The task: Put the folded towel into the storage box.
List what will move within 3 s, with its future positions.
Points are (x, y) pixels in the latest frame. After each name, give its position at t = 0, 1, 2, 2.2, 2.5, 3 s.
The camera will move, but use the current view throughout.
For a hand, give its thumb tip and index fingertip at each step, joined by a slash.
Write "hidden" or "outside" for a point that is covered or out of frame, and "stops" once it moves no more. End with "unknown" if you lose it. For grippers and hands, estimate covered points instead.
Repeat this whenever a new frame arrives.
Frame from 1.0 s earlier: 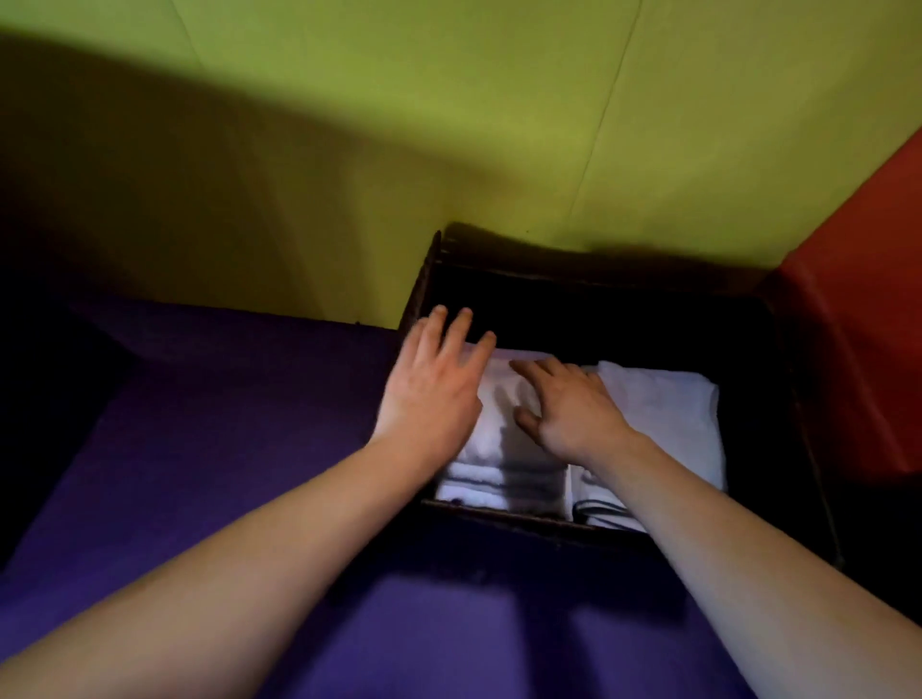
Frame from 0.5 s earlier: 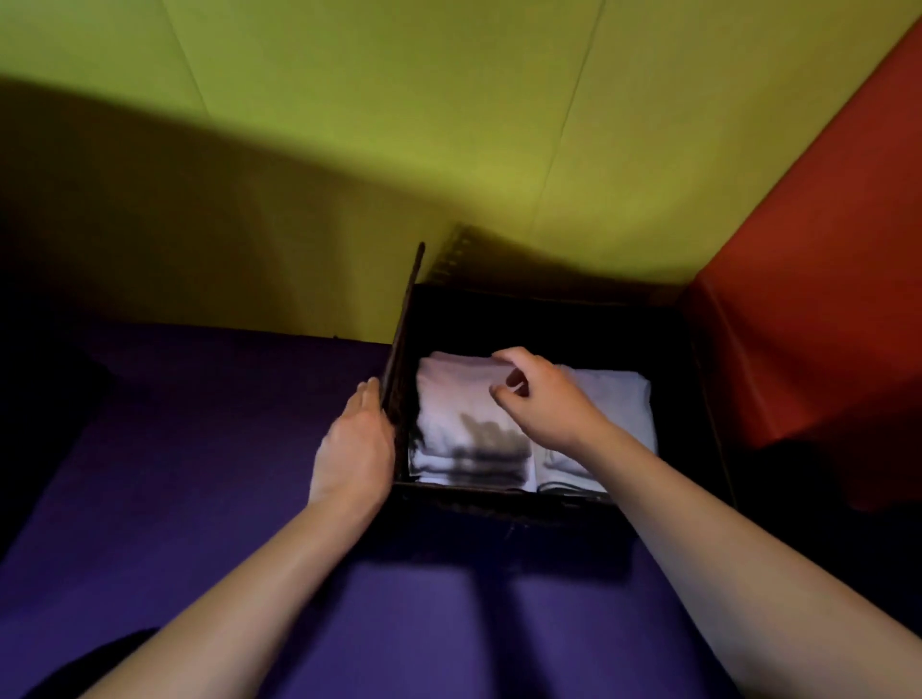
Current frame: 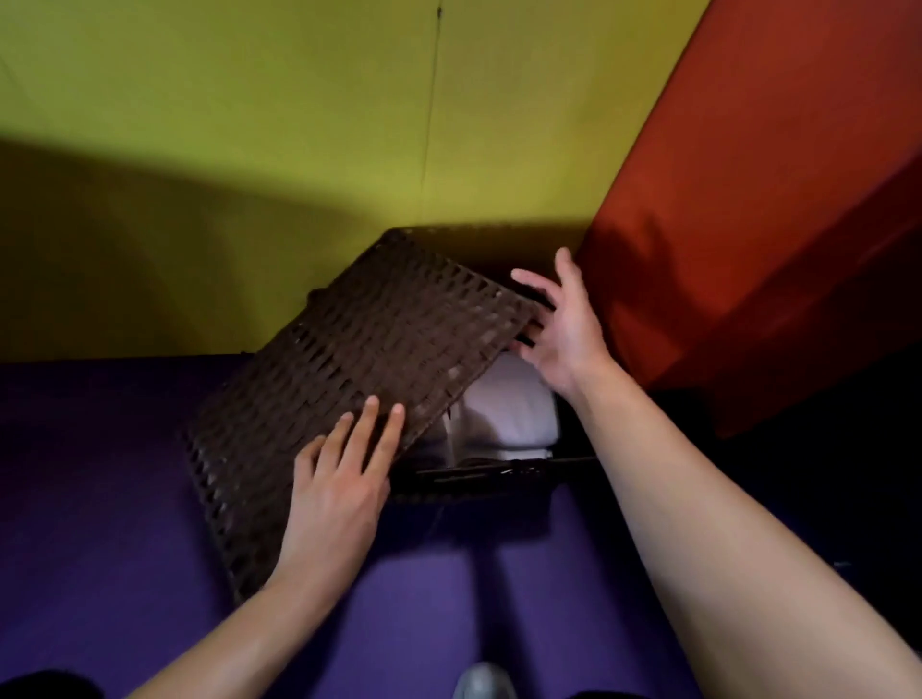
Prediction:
dark brown woven lid: (353, 386) (453, 383) (453, 388) (452, 384) (469, 373) (472, 373)
left hand: (376, 477)/(385, 413) (342, 421)/(312, 387) (343, 423)/(314, 386) (335, 420)/(314, 387) (347, 403)/(332, 376) (349, 403)/(325, 374)
right hand: (549, 262)/(507, 280) (605, 410)/(607, 411) (592, 406)/(602, 393) (590, 401)/(600, 390) (600, 394)/(614, 380) (601, 391)/(619, 374)

